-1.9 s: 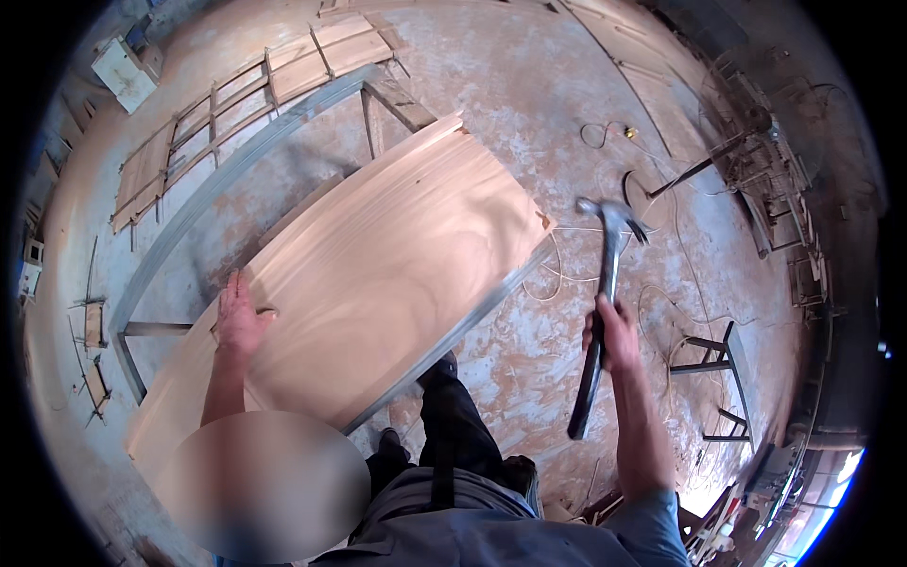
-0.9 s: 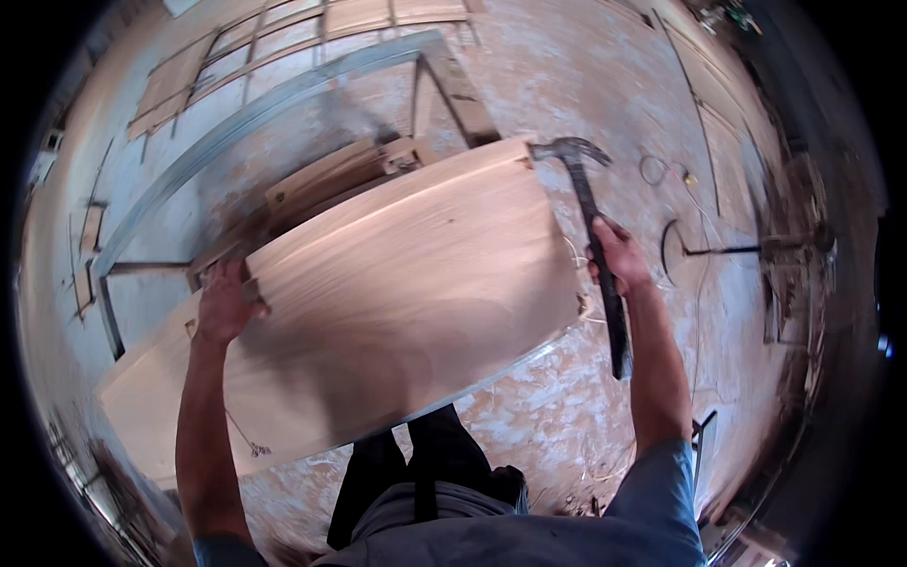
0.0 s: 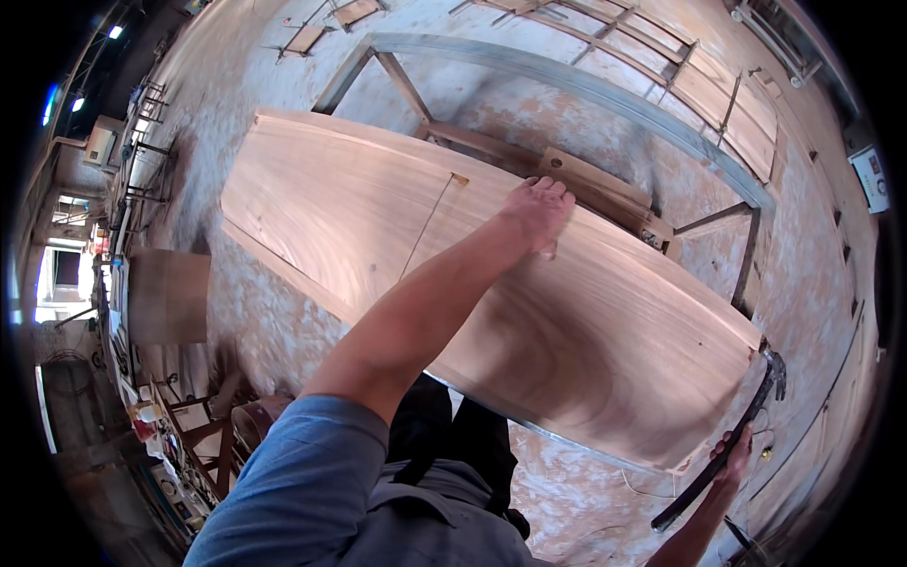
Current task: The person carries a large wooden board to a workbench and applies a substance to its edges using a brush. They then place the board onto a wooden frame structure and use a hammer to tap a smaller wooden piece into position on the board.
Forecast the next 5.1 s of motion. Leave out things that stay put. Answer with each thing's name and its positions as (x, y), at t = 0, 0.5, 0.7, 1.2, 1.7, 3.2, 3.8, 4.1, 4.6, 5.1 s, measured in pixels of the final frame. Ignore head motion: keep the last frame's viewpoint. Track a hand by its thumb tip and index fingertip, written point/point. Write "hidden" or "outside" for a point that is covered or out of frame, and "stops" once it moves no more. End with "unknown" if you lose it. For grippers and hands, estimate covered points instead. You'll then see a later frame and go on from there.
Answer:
claw hammer with black handle: (737, 437) (738, 436) (736, 439) (605, 545) hidden (211, 499) (205, 483) (218, 493) (219, 486) (216, 497)
right hand: (752, 422)/(736, 432) (751, 423)/(738, 431) (750, 426)/(737, 434) (610, 534)/(601, 538) (342, 512)/(338, 510) (209, 474)/(207, 467) (197, 449)/(192, 449) (203, 450)/(202, 448) (190, 401)/(196, 402) (182, 286)/(185, 283)

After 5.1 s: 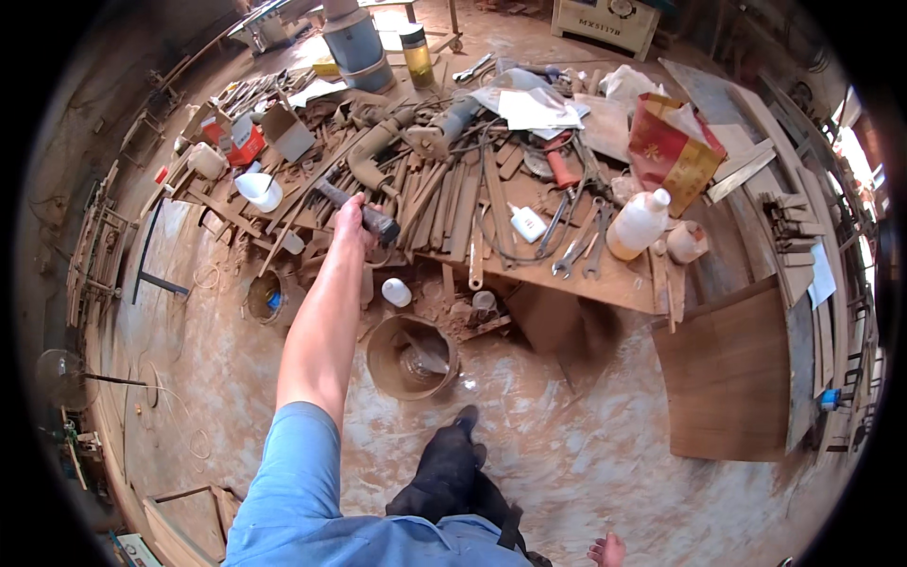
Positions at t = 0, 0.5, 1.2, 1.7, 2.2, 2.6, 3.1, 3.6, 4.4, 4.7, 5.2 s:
claw hammer with black handle: (354, 210) (397, 189) hidden hidden (381, 193) stops
short wooden slat with tenon ends: hidden hidden (800, 256) (790, 264) (682, 259) (325, 491) (252, 474) (198, 404) (179, 300) (178, 296) (173, 305)
left hand: (359, 192)/(361, 197) (408, 198)/(409, 200) (494, 351)/(482, 347) (494, 416)/(483, 418) (596, 398)/(565, 365) (376, 499)/(361, 475) (257, 490)/(275, 485) (207, 423)/(213, 422) (186, 326)/(169, 316) (186, 321)/(169, 311) (180, 330)/(164, 315)
right hand: (606, 529)/(598, 533) (658, 506)/(649, 515) (794, 268)/(788, 272) (797, 235)/(793, 239) (704, 339)/(699, 317) (462, 488)/(443, 480) (338, 357)/(342, 364) (277, 214)/(279, 220) (201, 264)/(203, 271) (202, 261)/(202, 266) (274, 208)/(277, 214)

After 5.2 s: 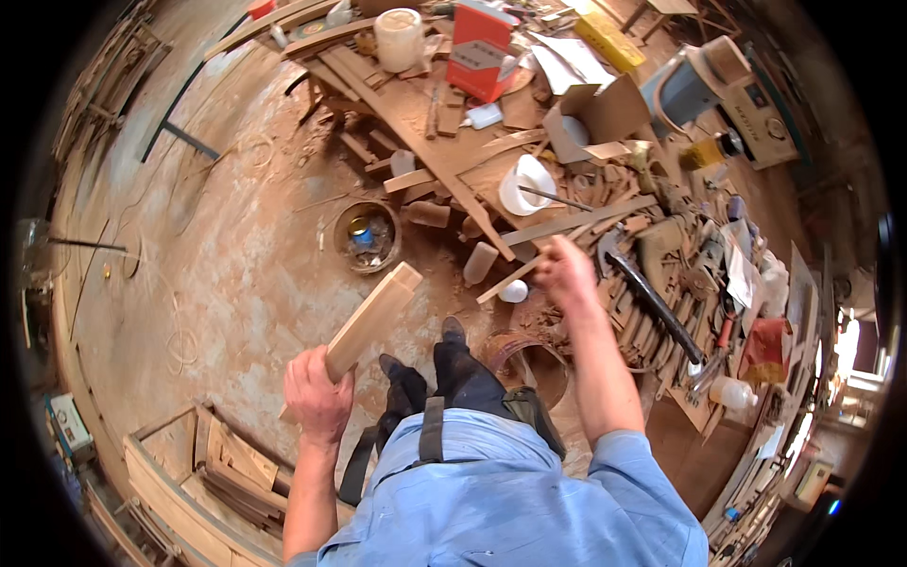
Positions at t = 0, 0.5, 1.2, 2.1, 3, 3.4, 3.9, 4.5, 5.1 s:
short wooden slat with tenon ends: (354, 337) (350, 317) (369, 312) (375, 338) (346, 355) (332, 366) (270, 334) (283, 341) (337, 368)
thin dark-handled glue brush: (556, 198) (550, 191) (566, 193) (485, 263) (459, 275) (455, 281) (463, 269) (391, 304) (405, 263)
left hand: (347, 367)/(323, 346) (343, 350)/(329, 319) (366, 348)/(357, 329) (375, 375)/(377, 360) (349, 389)/(326, 360) (327, 392)/(317, 363) (291, 365)/(276, 354) (268, 343)/(299, 325) (323, 380)/(360, 375)
right hand: (553, 238)/(546, 241) (551, 187)/(548, 181) (586, 179)/(577, 186) (505, 259)/(498, 257) (476, 277)/(471, 278) (472, 282)/(468, 280) (499, 266)/(489, 260) (456, 288)/(433, 296) (444, 241)/(427, 251)

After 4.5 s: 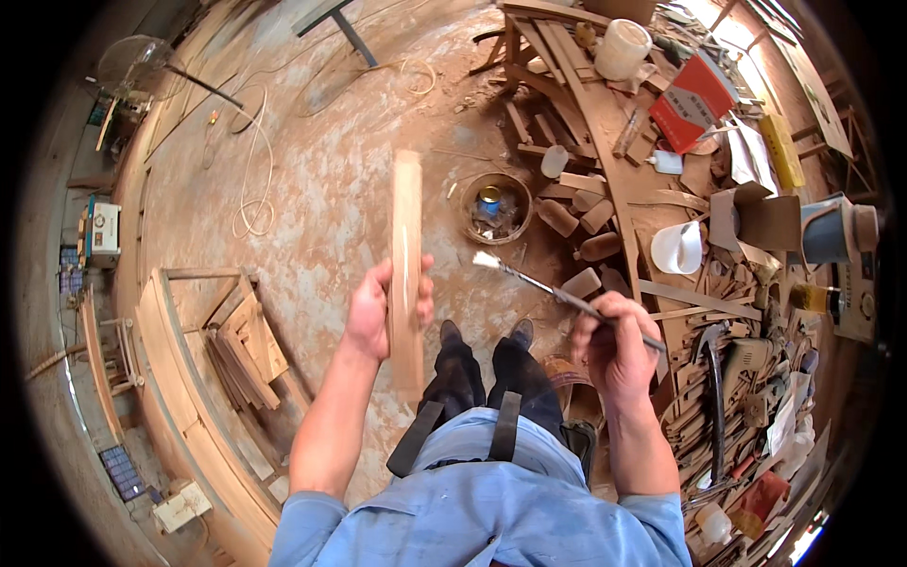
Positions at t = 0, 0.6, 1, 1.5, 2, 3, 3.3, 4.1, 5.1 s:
short wooden slat with tenon ends: (407, 272) (447, 324) (408, 294) (361, 261) (359, 254) (358, 258) (362, 260) (355, 260) (350, 256)
thin dark-handled glue brush: (567, 298) (578, 262) (606, 262) (525, 346) (523, 348) (520, 337) (503, 352) (505, 356) (557, 323)
left hand: (384, 265)/(426, 264) (424, 328)/(461, 341) (384, 281)/(430, 291) (319, 227)/(357, 222) (319, 225)/(359, 219) (354, 231)/(360, 238) (351, 234)/(358, 239) (349, 240)/(351, 241) (313, 238)/(335, 228)
right hand: (627, 313)/(601, 308) (625, 263)/(602, 262) (657, 274)/(635, 276) (554, 359)/(540, 356) (535, 360)/(530, 355) (529, 353)/(526, 346) (502, 382)/(501, 365) (515, 387)/(512, 372) (603, 330)/(598, 324)

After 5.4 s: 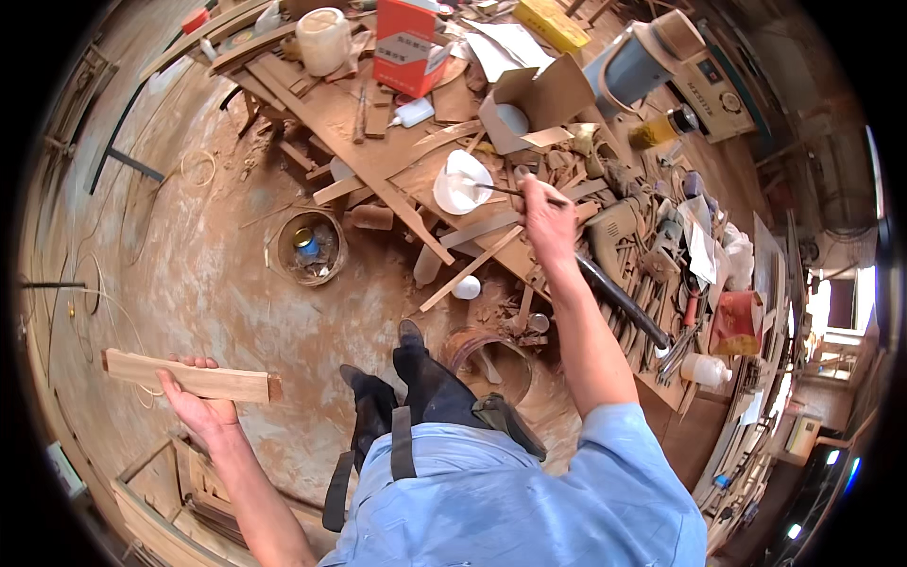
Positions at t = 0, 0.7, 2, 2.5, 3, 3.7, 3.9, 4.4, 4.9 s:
claw hammer with black handle: (612, 291) (595, 271) (212, 551) outside (164, 562) outside outside hidden hidden
large wooden board with edge rail: (153, 532) (153, 532) (153, 532) (153, 532) (153, 532) outside outside outside outside
short wooden slat with tenon ends: (190, 378) (233, 353) outside (201, 565) (167, 537) (174, 544) (172, 554) hidden hidden
thin dark-handled glue brush: (519, 193) (525, 172) hidden hidden hidden hidden hidden hidden hidden
left hand: (159, 368)/(174, 355) (217, 350)/(227, 337) outside outside outside outside outside outside outside
right hand: (527, 178)/(515, 190) (599, 271)/(602, 251) (224, 507)/(222, 500) (209, 566)/(208, 565) (154, 534)/(152, 531) (160, 542)/(159, 538) (159, 554)/(158, 549) unknown

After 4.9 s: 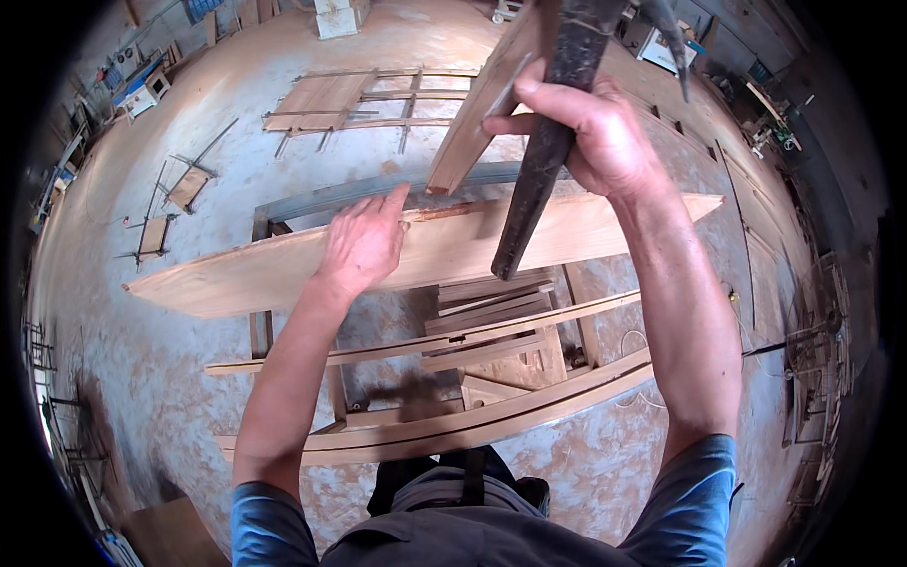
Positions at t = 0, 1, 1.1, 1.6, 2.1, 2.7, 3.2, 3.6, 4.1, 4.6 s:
claw hammer with black handle: (558, 113) (529, 112) (530, 110) (486, 134) (506, 205) (581, 96) (582, 157) (570, 162) (551, 181) (582, 288)
large wooden board with edge rail: (432, 245) (431, 247) (434, 245) (431, 249) (434, 251) (430, 249) (435, 250) (433, 252) (433, 257) (433, 285)
short wooden slat with tenon ends: (489, 92) (465, 101) (466, 101) (444, 123) (454, 154) (456, 167) (461, 172) (457, 186) (454, 207) (461, 267)
left hand: (399, 227)/(401, 190) (404, 224)/(404, 187) (405, 224)/(405, 187) (405, 225)/(406, 188) (421, 226)/(420, 199) (421, 228)/(414, 207) (423, 229)/(417, 206) (424, 228)/(416, 212) (425, 241)/(415, 229) (430, 282)/(441, 255)
right hand: (526, 84)/(516, 89) (483, 120)/(483, 125) (485, 119)/(484, 126) (448, 159)/(453, 155) (471, 211)/(480, 198) (536, 78)/(577, 107) (526, 125)/(567, 144) (527, 152)/(565, 162) (528, 188)/(561, 189) (559, 314)/(568, 284)

